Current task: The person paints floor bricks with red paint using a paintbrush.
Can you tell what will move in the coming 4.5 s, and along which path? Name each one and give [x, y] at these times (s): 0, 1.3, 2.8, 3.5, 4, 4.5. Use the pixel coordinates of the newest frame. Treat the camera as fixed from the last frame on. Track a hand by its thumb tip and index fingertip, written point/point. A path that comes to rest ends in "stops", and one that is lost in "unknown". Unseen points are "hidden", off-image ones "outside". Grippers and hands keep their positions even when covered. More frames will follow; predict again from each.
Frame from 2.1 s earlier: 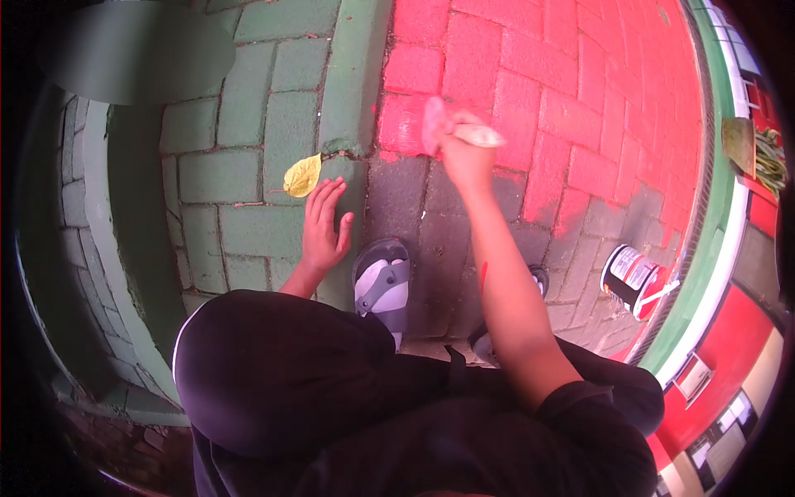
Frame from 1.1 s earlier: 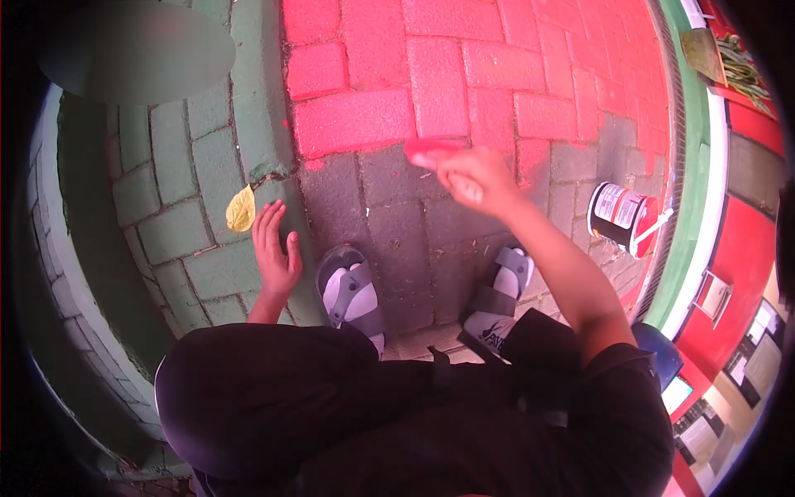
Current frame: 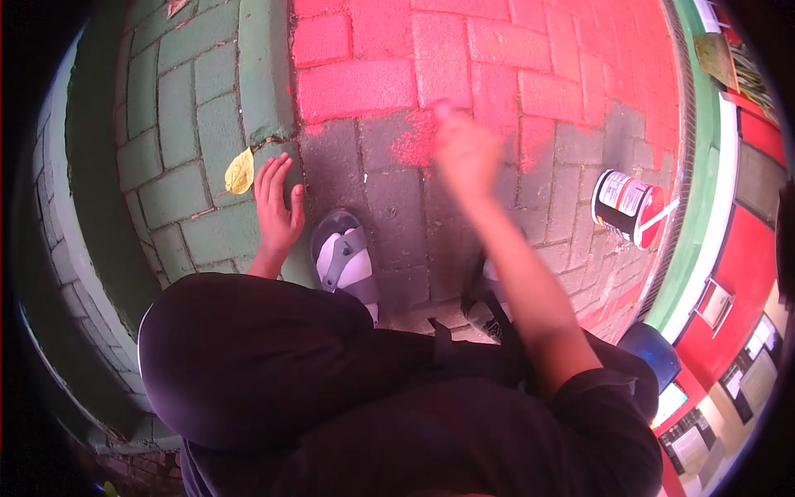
paintbrush with pale wooden handle: [447, 124] [367, 142] [505, 127] [452, 173] [564, 104] [698, 205]
right hand: [447, 133]/[445, 137] [358, 141]/[363, 148] [495, 121]/[495, 126] [464, 182]/[471, 187] [557, 115]/[560, 124] [697, 213]/[705, 223]

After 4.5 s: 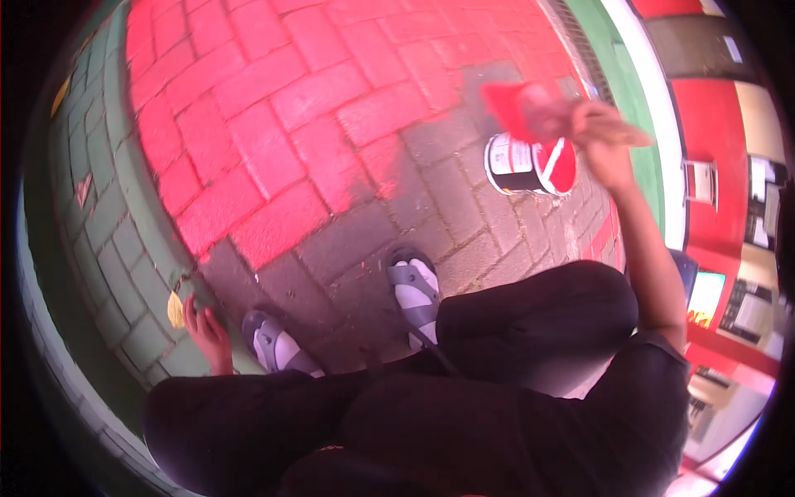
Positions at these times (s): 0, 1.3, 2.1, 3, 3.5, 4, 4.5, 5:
paintbrush with pale wooden handle: [556, 118] [583, 185] [419, 60] [328, 173] [343, 241] [334, 189] [231, 171] [233, 260]
left hand: [207, 311]/[205, 307] [213, 349]/[212, 349] [236, 367]/[229, 363] [238, 357]/[233, 351] [238, 355]/[232, 350] [262, 381]/[241, 370] [290, 404]/[255, 380] [288, 403]/[253, 380]
right hand: [562, 128]/[578, 131] [593, 196]/[594, 192] [445, 51]/[433, 33] [332, 165]/[340, 155] [347, 243]/[341, 244] [326, 204]/[325, 205] [225, 178]/[239, 174] [227, 261]/[236, 266]

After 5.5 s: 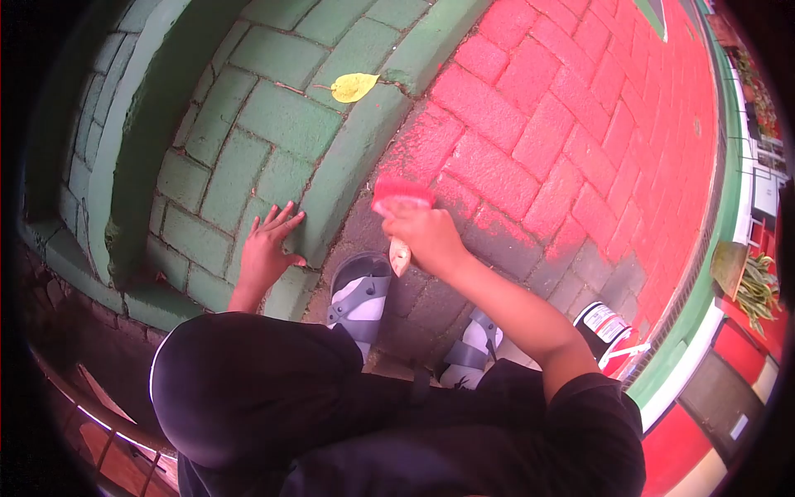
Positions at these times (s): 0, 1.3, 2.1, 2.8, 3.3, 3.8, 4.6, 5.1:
paintbrush with pale wooden handle: [402, 215] [400, 183] [390, 219] [383, 226] [401, 185] [424, 156] [439, 177] [459, 188]
left hand: [300, 267]/[304, 213] [328, 200]/[331, 169] [323, 198]/[329, 169] stops
right hand: [393, 220]/[400, 226] [394, 196]/[393, 197] [393, 233]/[393, 235] [391, 228]/[387, 228] [401, 196]/[402, 200] [415, 163]/[433, 162] [436, 171]/[447, 182] [448, 186]/[452, 194]

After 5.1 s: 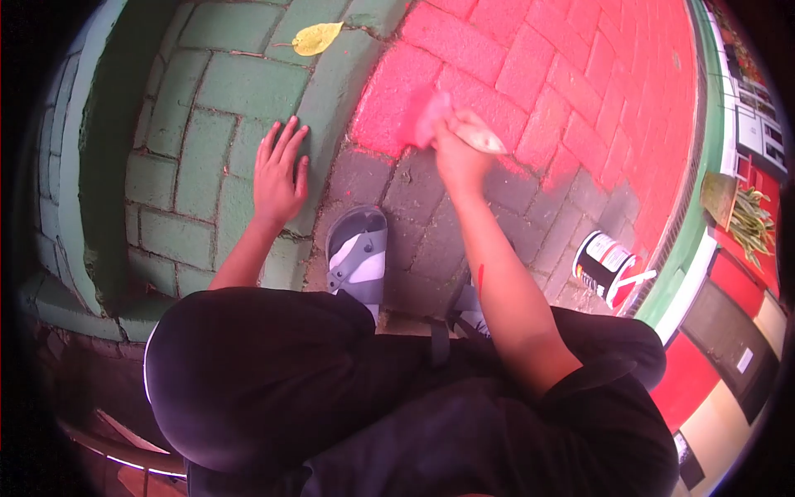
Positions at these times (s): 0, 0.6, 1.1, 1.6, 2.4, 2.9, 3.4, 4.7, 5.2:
paintbrush with pale wooden handle: [447, 124] [427, 136] [422, 71] [441, 61] [399, 69] [399, 61] [410, 30] [479, 113] [541, 149]
right hand: [435, 123]/[441, 131] [415, 129]/[421, 133] [421, 63]/[431, 69] [438, 50]/[451, 50] [409, 66]/[415, 74] [412, 54]/[421, 59] [420, 41]/[423, 44] [478, 114]/[488, 112] [546, 145]/[544, 141]

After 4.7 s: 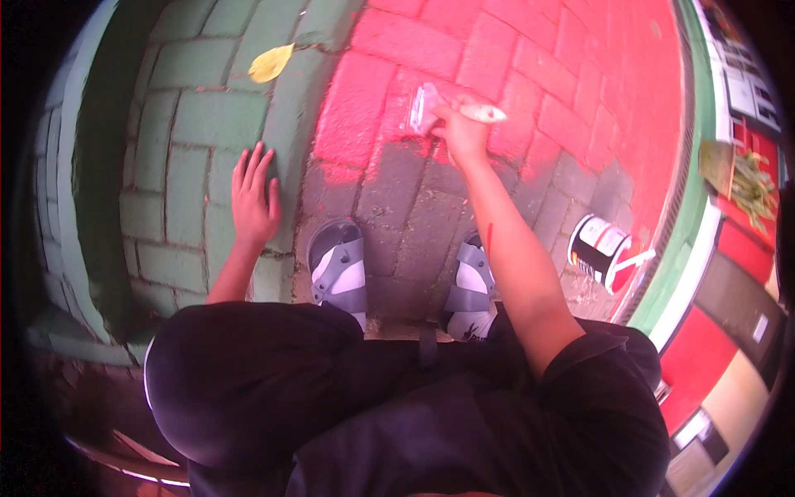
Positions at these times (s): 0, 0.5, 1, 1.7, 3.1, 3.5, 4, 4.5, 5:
paintbrush with pale wooden handle: [437, 111] [510, 138] [590, 124] [517, 82] [424, 93] [424, 66] [446, 139] [544, 153] [610, 147]
right hand: [437, 112]/[447, 108] [516, 133]/[513, 130] [588, 118]/[588, 127] [504, 86]/[518, 95] [419, 104]/[430, 112] [416, 81]/[423, 87] [440, 146]/[436, 151] [545, 146]/[555, 150] [602, 152]/[605, 158]

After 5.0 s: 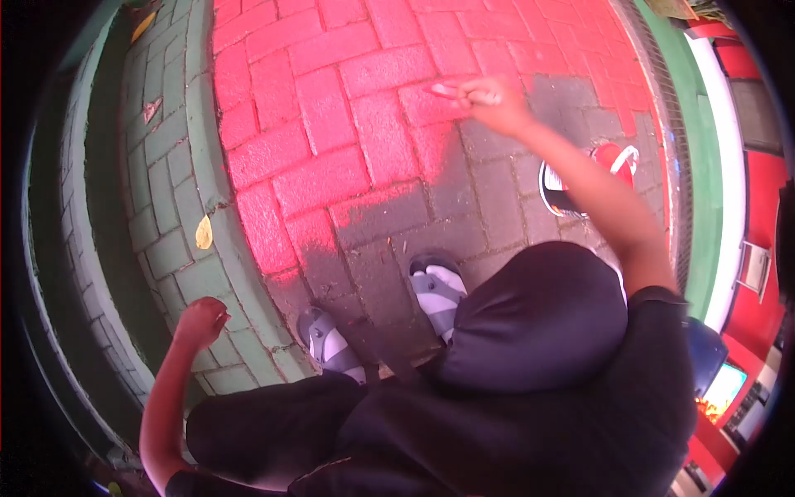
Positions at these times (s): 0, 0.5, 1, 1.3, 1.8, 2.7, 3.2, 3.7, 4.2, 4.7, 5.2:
paintbrush with pale wooden handle: [457, 94] [434, 146] [454, 211] [461, 129] [456, 119] [465, 202] [454, 112] [471, 157] [457, 216] [434, 200] [450, 187]
left hand: [227, 316]/[222, 311] [392, 304]/[398, 287] [397, 326]/[402, 277] [385, 320]/[401, 277] [392, 328]/[402, 278] unknown
right hand: [451, 108]/[464, 110] [424, 149]/[436, 153] [461, 210]/[464, 212] [457, 149]/[463, 150] [456, 131]/[459, 133] [469, 216]/[472, 214] [446, 120]/[458, 122] [469, 157]/[478, 157] [456, 223]/[457, 220] [443, 202]/[442, 203] [457, 185]/[462, 191]

